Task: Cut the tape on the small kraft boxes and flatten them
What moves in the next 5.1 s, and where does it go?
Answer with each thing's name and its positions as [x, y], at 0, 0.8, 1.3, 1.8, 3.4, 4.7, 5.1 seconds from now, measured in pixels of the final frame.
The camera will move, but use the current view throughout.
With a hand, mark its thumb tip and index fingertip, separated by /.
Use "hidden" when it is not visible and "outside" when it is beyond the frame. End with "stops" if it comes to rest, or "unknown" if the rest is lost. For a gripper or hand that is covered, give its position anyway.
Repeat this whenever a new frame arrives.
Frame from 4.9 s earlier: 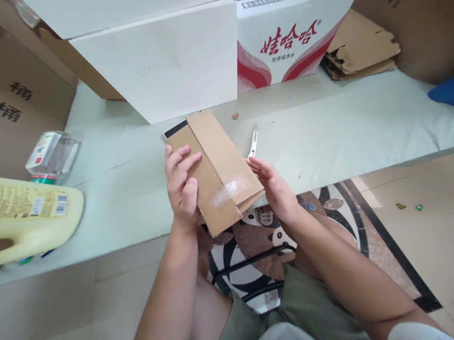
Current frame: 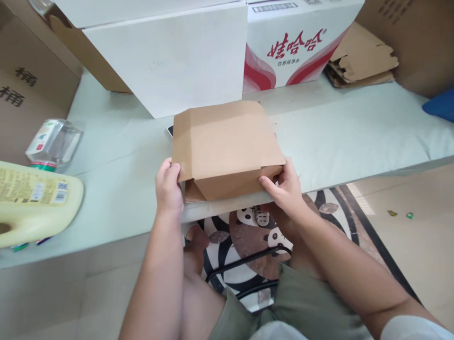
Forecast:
small kraft box: [227, 149] [219, 174] [211, 173] [206, 160] hidden [317, 68] hidden
right hand: [258, 176]/[266, 157] [295, 164]/[284, 167] [293, 156]/[282, 169] [277, 160]/[270, 159] unknown

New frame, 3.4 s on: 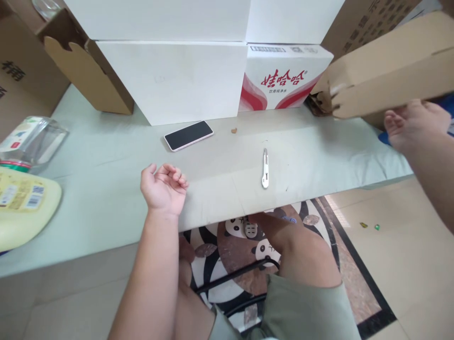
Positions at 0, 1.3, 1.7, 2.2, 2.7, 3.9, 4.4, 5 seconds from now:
small kraft box: [92, 77] [92, 77] [92, 77] [78, 81] [203, 186] [225, 174] [224, 182] [226, 183]
left hand: [155, 161]/[168, 172] [70, 194]/[74, 206] [65, 191]/[76, 201] [60, 193]/[79, 199] [72, 186]/[103, 177] [160, 161]/[152, 165] [176, 167]/[159, 162] [178, 167]/[178, 159]

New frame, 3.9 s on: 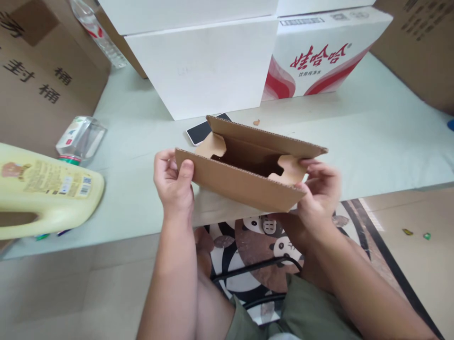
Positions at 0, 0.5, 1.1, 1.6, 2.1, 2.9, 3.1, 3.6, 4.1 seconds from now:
small kraft box: [248, 168] [248, 176] [250, 178] stops
left hand: [187, 155]/[178, 158] [201, 161]/[185, 155] [203, 161]/[202, 152] [204, 162]/[204, 155] [207, 162]/[208, 155] [205, 161]/[205, 152] [206, 162]/[205, 152] [206, 164]/[204, 154] [205, 164]/[209, 158]
right hand: [294, 183]/[304, 170] [299, 186]/[305, 171] [303, 188]/[303, 182] [305, 188]/[304, 182] [313, 192]/[305, 184] [304, 190]/[305, 184] [304, 190]/[306, 183] [307, 190]/[306, 184] [301, 186]/[297, 181]

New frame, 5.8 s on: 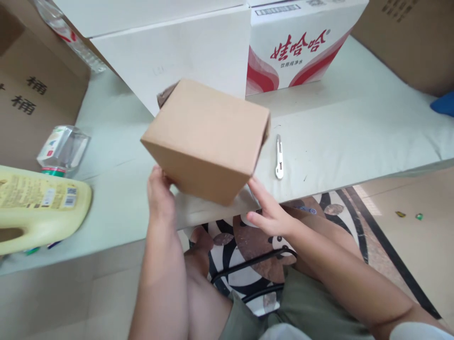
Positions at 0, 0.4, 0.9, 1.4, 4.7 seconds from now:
small kraft box: [209, 140] [227, 133] [248, 148] [248, 151] [235, 152]
left hand: [156, 162]/[179, 164] [189, 160]/[204, 161] [214, 165]/[223, 169] [218, 168]/[223, 167] [216, 185]/[225, 159]
right hand: [246, 217]/[237, 174] [278, 192]/[277, 156] [277, 192]/[277, 161] [282, 186]/[274, 165] unknown

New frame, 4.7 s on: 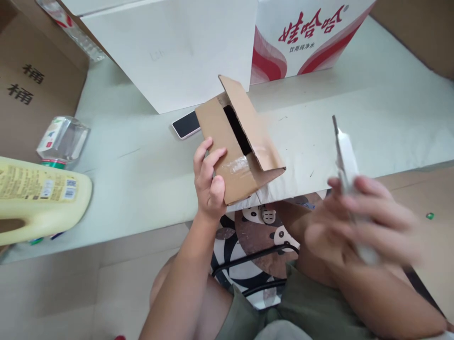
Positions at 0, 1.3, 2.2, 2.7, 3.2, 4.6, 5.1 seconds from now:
small kraft box: [238, 144] [235, 147] [233, 169] [229, 181] [214, 170] outside [373, 48]
left hand: [216, 179]/[226, 152] [183, 156]/[182, 151] unknown

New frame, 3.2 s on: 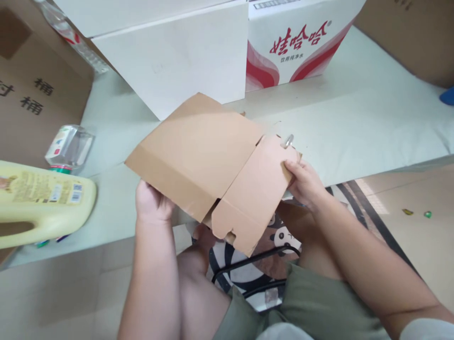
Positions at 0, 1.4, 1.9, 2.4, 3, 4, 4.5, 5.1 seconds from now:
small kraft box: [213, 172] [452, 59] [359, 57] stops
small kraft box: hidden [81, 80] [81, 80] [81, 80] [91, 88] [233, 176] [230, 170] [233, 166]
right hand: [282, 157]/[280, 163] [442, 88]/[452, 112] [341, 137]/[341, 136] [297, 139]/[297, 136] [66, 102]/[29, 65] [257, 174]/[252, 174] [295, 195]/[267, 179] [272, 177]/[292, 140]

